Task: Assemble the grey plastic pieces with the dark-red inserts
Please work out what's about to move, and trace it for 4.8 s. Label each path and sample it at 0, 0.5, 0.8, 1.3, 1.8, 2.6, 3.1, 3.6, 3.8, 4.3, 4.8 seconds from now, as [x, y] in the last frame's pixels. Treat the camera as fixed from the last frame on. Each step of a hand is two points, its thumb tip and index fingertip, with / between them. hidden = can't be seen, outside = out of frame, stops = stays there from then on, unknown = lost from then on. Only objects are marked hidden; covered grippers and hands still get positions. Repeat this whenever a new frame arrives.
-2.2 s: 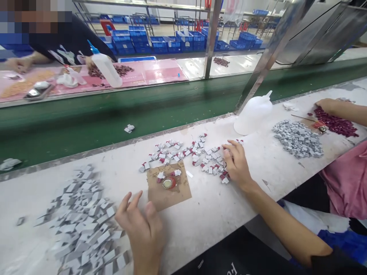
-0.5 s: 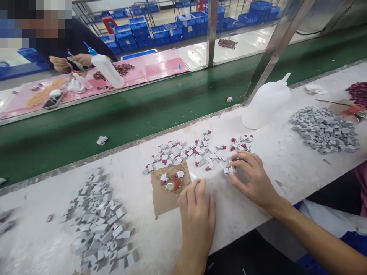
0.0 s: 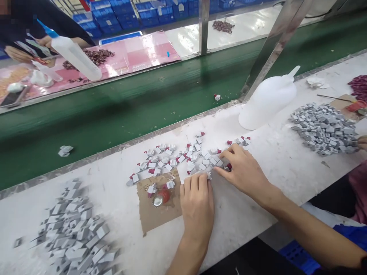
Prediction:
grey plastic piece with dark-red insert: [217, 98] [217, 98] [217, 98] [217, 98] [217, 98] [217, 98] [217, 98] [159, 121] [159, 127] [158, 149] [179, 196]
left hand: [203, 181]/[207, 179] [193, 175]/[195, 166] [191, 169]/[194, 164] [197, 178]/[199, 172] [196, 179]/[198, 173] [141, 224]/[138, 214] [141, 205]/[142, 193] [160, 125]/[157, 119] [159, 125]/[158, 120] [156, 156]/[158, 148] [173, 206]/[166, 203]
right hand: [219, 163]/[221, 161] [213, 164]/[210, 160] [217, 166]/[213, 164] [209, 159]/[205, 157] [194, 155]/[193, 158] [218, 139]/[213, 136] [202, 136]/[196, 134] [201, 148]/[195, 145] [204, 149]/[198, 145] [204, 137]/[201, 140] [164, 218]/[161, 208]

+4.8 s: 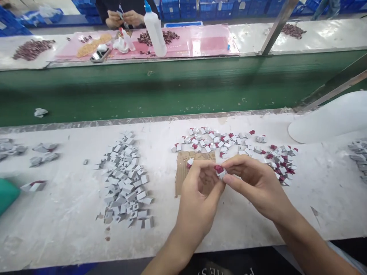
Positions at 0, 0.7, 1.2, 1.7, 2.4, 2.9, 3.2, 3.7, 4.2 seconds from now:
grey plastic piece with dark-red insert: [221, 172] [221, 177] [213, 170] [210, 170] [207, 174] [216, 170] [219, 169] [216, 172] [211, 181]
small grey plastic piece: hidden hidden [173, 214] [180, 200] [179, 204] [196, 184] [202, 178] [205, 178] [203, 188]
left hand: [225, 174]/[219, 170] [152, 225]/[146, 223] [170, 220]/[174, 214] [180, 202]/[179, 197] [181, 206]/[180, 202] [201, 186]/[201, 178] [207, 181]/[205, 173] [210, 181]/[208, 174] [208, 191]/[212, 186]
right hand: [222, 178]/[221, 170] [221, 182]/[217, 178] [215, 174]/[210, 171] [209, 174]/[206, 169] [209, 178]/[202, 177] [212, 177]/[209, 172] [216, 178]/[213, 173] [216, 180]/[212, 173] [213, 189]/[209, 188]

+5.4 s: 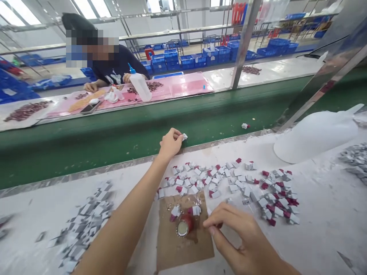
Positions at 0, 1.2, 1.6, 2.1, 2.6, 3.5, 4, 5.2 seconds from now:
grey plastic piece with dark-red insert: [184, 137] [155, 141] stops
grey plastic piece with dark-red insert: [245, 126] [245, 126] [245, 126] [209, 136] [216, 251] outside outside outside
small grey plastic piece: hidden hidden hidden hidden outside [179, 264] [178, 260] outside
right hand: [216, 226]/[206, 233] [213, 235]/[204, 249] [222, 212]/[213, 213] [200, 133]/[203, 130] [214, 238]/[217, 227] [200, 244]/[196, 239] [199, 241]/[193, 238] outside

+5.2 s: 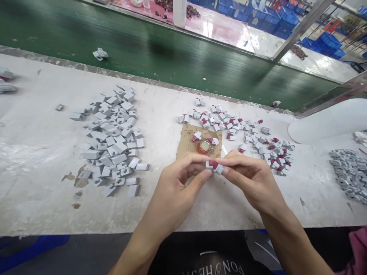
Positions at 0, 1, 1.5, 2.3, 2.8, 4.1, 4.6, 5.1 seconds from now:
grey plastic piece with dark-red insert: [217, 167] [193, 80] [195, 75] [156, 48] stops
grey plastic piece with dark-red insert: [276, 104] [258, 104] [253, 104] [216, 159] [221, 149] [216, 148] [214, 151] [207, 164]
small grey plastic piece: hidden hidden hidden hidden [160, 166] [198, 155] [211, 146] [211, 156]
left hand: [215, 168]/[216, 162] [196, 80]/[192, 78] [199, 82]/[195, 76] [176, 172]/[181, 162] [154, 171]/[155, 167] [202, 158]/[204, 154] [216, 149]/[217, 145] [215, 158]/[219, 157]
right hand: [218, 168]/[214, 161] [252, 93]/[253, 92] [243, 102]/[244, 106] [219, 161]/[214, 155] [226, 149]/[222, 144] [222, 147]/[218, 141] [225, 146]/[220, 141] [225, 155]/[217, 152]

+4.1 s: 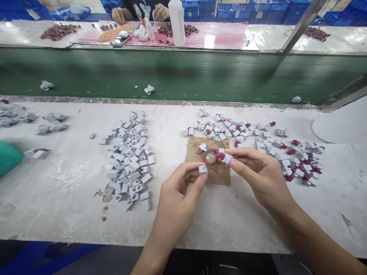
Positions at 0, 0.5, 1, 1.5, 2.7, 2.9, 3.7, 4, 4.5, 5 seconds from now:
grey plastic piece with dark-red insert: [225, 157] [222, 161] [215, 175] [203, 157] [196, 96] [187, 94] stops
small grey plastic piece: [203, 170] [214, 160] [215, 171] [212, 150] hidden hidden hidden hidden hidden hidden
grey plastic piece with dark-red insert: [296, 99] [296, 99] [296, 99] [272, 96] [291, 126] [300, 131] [221, 194] [221, 182] [234, 163] [222, 163]
small grey plastic piece: hidden hidden hidden hidden hidden hidden hidden [148, 207] [200, 182] [203, 199]
left hand: [207, 172]/[208, 168] [220, 163]/[221, 159] [219, 173]/[224, 171] [218, 151]/[219, 153] [212, 98]/[211, 92] [241, 138]/[245, 129] [189, 205]/[193, 199] [153, 209]/[146, 208] [201, 186]/[200, 180] [206, 204]/[207, 194]
right hand: [227, 160]/[222, 154] [229, 161]/[223, 154] [227, 171]/[220, 167] [267, 101]/[259, 92] [258, 138]/[258, 135] [262, 142]/[268, 142] [224, 197]/[218, 192] [228, 187]/[222, 179] [232, 167]/[228, 159] [222, 164]/[216, 159]

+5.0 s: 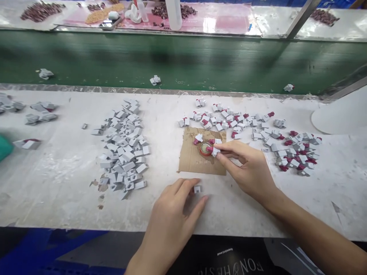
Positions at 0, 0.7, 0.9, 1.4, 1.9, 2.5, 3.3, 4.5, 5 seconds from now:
grey plastic piece with dark-red insert: [214, 150] [223, 148] [227, 149] [223, 153] [203, 124] hidden hidden hidden hidden
small grey plastic piece: [197, 189] [197, 167] [206, 156] [210, 154] hidden hidden hidden hidden hidden
grey plastic piece with dark-red insert: [289, 88] [289, 88] [289, 88] [289, 88] [289, 88] [247, 81] [236, 156] [224, 146] [245, 148]
small grey plastic piece: hidden hidden hidden hidden hidden hidden hidden [209, 150] [213, 157]
left hand: [200, 194]/[201, 184] [206, 173]/[194, 173] [215, 161]/[208, 153] [219, 158]/[217, 153] [199, 130]/[197, 130] [162, 130]/[161, 125] [151, 145]/[153, 144] [218, 153]/[214, 148] [224, 162]/[222, 155]
right hand: [217, 154]/[211, 149] [223, 149]/[221, 143] [227, 150]/[222, 144] [222, 157]/[217, 149] [231, 123]/[222, 113] [240, 94]/[239, 88] [239, 163]/[232, 159] [223, 152]/[219, 142] [226, 160]/[218, 154]

